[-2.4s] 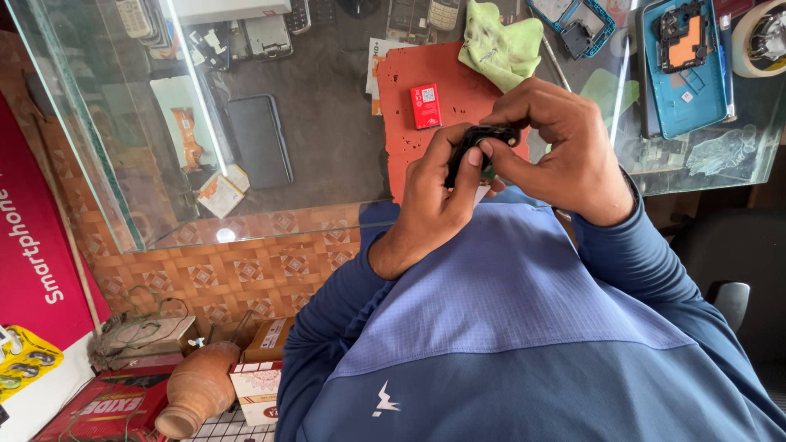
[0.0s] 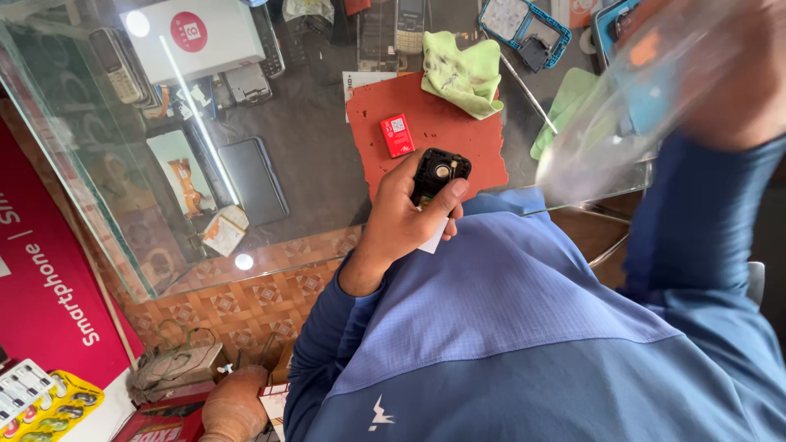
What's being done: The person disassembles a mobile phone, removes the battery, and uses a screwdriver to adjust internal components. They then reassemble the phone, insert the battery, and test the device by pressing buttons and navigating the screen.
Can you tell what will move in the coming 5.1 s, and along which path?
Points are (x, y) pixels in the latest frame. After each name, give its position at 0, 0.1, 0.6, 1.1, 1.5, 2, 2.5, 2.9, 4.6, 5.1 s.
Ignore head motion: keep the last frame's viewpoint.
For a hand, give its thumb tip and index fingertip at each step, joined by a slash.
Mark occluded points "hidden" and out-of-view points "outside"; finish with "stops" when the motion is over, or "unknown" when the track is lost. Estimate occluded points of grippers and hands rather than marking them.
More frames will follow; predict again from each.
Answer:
opened black keypad phone with white display panel: (437, 190) (436, 189) (433, 188) (419, 198) (433, 203) (436, 205) (439, 207) (442, 209) (443, 195) (444, 185)
clear plastic spray bottle: (614, 117) (553, 185) (526, 207) (514, 193) (501, 205) (511, 206) (518, 208) (519, 209) hidden hidden
left hand: (463, 184)/(455, 179) (458, 180)/(454, 176) (450, 180)/(439, 161) (438, 195)/(436, 186) (455, 203)/(448, 190) (458, 206)/(454, 185) (460, 208)/(457, 187) (464, 211)/(462, 187) (464, 189)/(458, 181) (467, 177)/(458, 174)
right hand: (707, 9)/outside (581, 93)/(573, 58) (503, 221)/(478, 124) (483, 190)/(471, 109) (472, 216)/(453, 155) (488, 225)/(461, 166) (497, 230)/(465, 167) (497, 232)/(468, 164) unknown

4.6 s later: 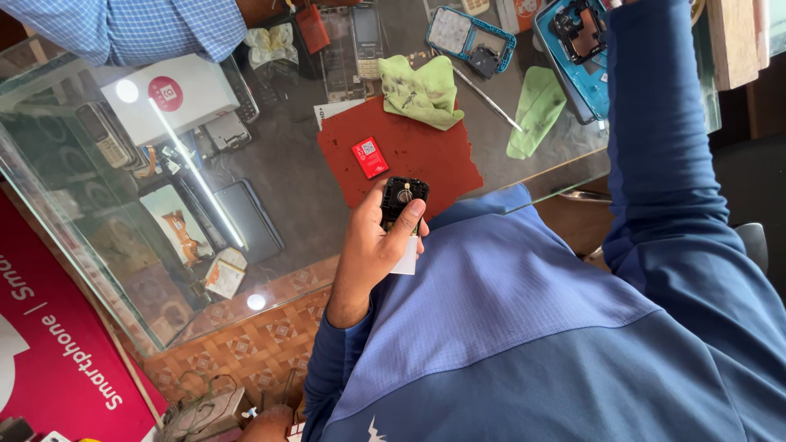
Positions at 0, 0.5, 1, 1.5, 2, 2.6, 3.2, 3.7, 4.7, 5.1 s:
opened black keypad phone with white display panel: (403, 211) (403, 201) (398, 201) (428, 241) (407, 201) (413, 217) (425, 236) (421, 231) (408, 204) (407, 203)
blue-handled cleaning brush with metal ends: hidden hidden hidden hidden hidden hidden (547, 184) (548, 211) (488, 244) (475, 245)
left hand: (420, 202)/(416, 195) (421, 191)/(416, 188) (421, 194)/(417, 182) (448, 253)/(441, 222) (426, 201)/(425, 192) (438, 222)/(434, 203) (444, 249)/(437, 220) (440, 238)/(431, 212) (425, 201)/(410, 182) (423, 203)/(409, 182)

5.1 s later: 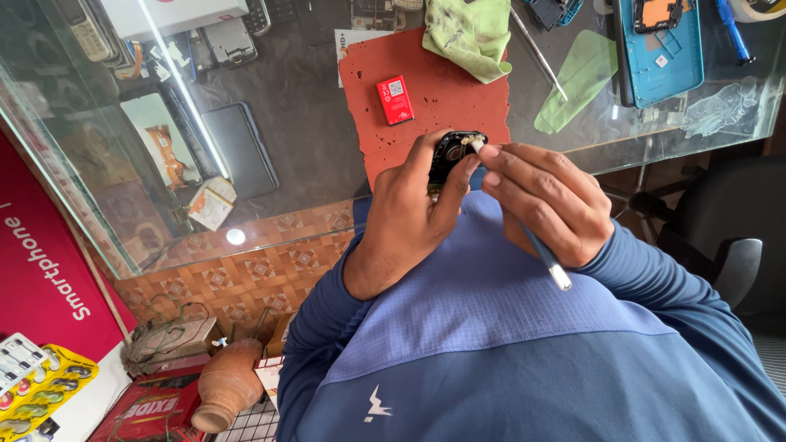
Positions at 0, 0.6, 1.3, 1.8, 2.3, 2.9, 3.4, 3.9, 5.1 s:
opened black keypad phone with white display panel: (451, 162) (460, 160) (464, 158) (439, 167) (511, 286) (455, 149) (457, 157) (417, 142) (443, 177)
blue-handled cleaning brush with metal ends: (526, 223) (535, 209) (531, 204) (727, 104) hidden hidden hidden hidden hidden
left hand: (472, 165)/(458, 138) (477, 160)/(461, 132) (478, 158)/(463, 129) (464, 161)/(454, 153) (493, 281)/(507, 246) (433, 137)/(464, 111) (453, 151)/(464, 110) (363, 140)/(408, 86) (440, 174)/(441, 116)
right hand: (506, 169)/(498, 170) (485, 158)/(496, 146) (501, 160)/(494, 150) (689, 64)/(710, 53) (737, 67)/(754, 48) (607, 65)/(602, 64) (477, 121)/(474, 110) (458, 215)/(455, 157) (480, 153)/(451, 137)

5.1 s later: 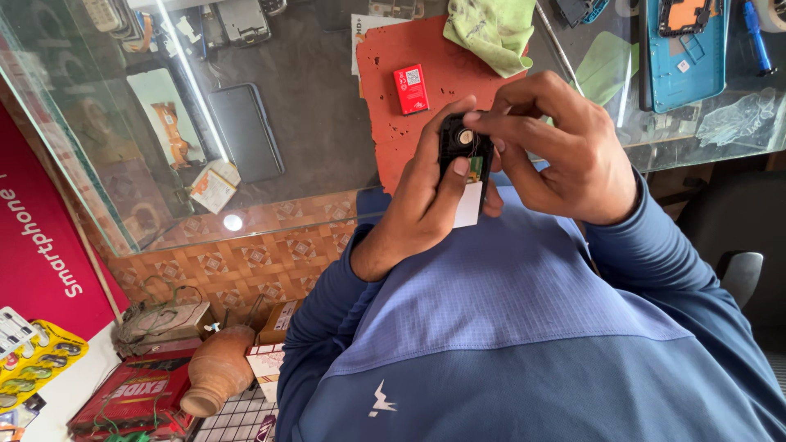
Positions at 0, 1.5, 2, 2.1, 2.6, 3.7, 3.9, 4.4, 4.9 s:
opened black keypad phone with white display panel: (465, 162) (481, 172) (482, 173) (481, 173) (487, 184) (473, 177) (469, 172) (437, 129) (451, 131)
left hand: (462, 159)/(466, 101) (480, 185)/(478, 137) (480, 184)/(481, 139) (479, 185)/(480, 141) (486, 194)/(489, 154) (486, 182)/(487, 135) (465, 180)/(466, 120) (406, 150)/(403, 80) (422, 157)/(419, 85)
right hand: (506, 140)/(479, 120) (507, 172)/(509, 133) (504, 164)/(514, 137) (504, 165)/(513, 139) (514, 184)/(518, 159) (495, 161)/(510, 156) (491, 151)/(506, 124) (463, 182)/(481, 127) (464, 172)/(477, 109)

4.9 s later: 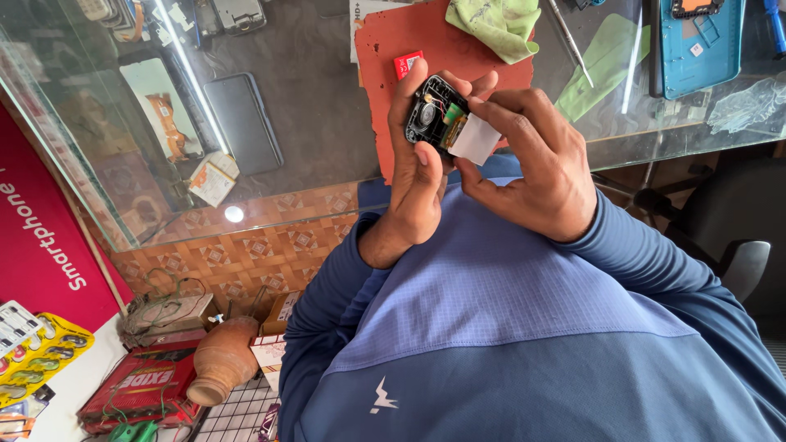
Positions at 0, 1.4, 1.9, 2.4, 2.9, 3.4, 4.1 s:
opened black keypad phone with white display panel: (450, 122) (458, 124) (454, 121) (450, 123) (439, 133) (441, 136) (476, 182)
left hand: (420, 149)/(416, 73) (441, 150)/(438, 80) (433, 147)/(427, 77) (436, 135)/(435, 80) (445, 130)/(440, 90) (450, 127)/(450, 99) (488, 181)/(477, 134)
right hand: (464, 164)/(477, 99) (449, 155)/(486, 97) (458, 159)/(481, 97) (467, 160)/(474, 100) (461, 165)/(462, 113) (459, 165)/(463, 122) (500, 164)/(516, 137)

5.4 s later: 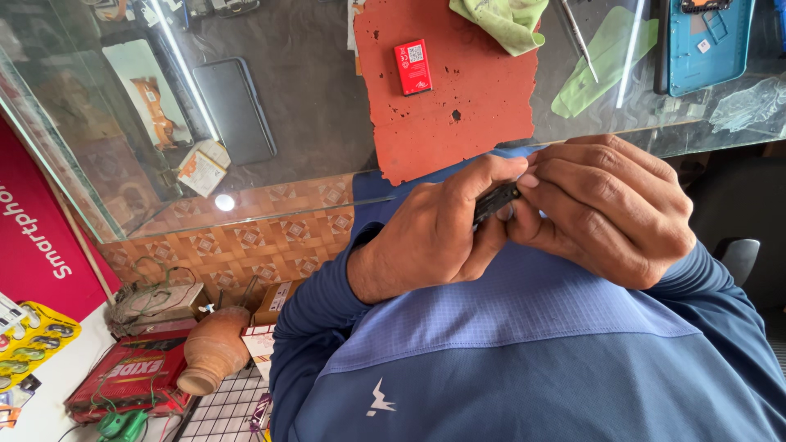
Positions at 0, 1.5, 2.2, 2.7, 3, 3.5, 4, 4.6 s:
opened black keypad phone with white display panel: (495, 200) (488, 193) (477, 196) (467, 196) (472, 185) (476, 186) (443, 156) (437, 121)
left hand: (505, 204)/(503, 158) (497, 199)/(493, 147) (494, 198)/(483, 127) (451, 175)/(463, 102) (466, 181)/(467, 104) (475, 185)/(470, 112) (411, 126)/(447, 79) (424, 97)/(434, 73)
right hand: (499, 195)/(529, 178) (505, 191)/(517, 174) (503, 180)/(514, 167) (505, 180)/(493, 144) (499, 164)/(495, 140) (506, 163)/(501, 143) (465, 224)/(473, 148) (450, 197)/(450, 152)

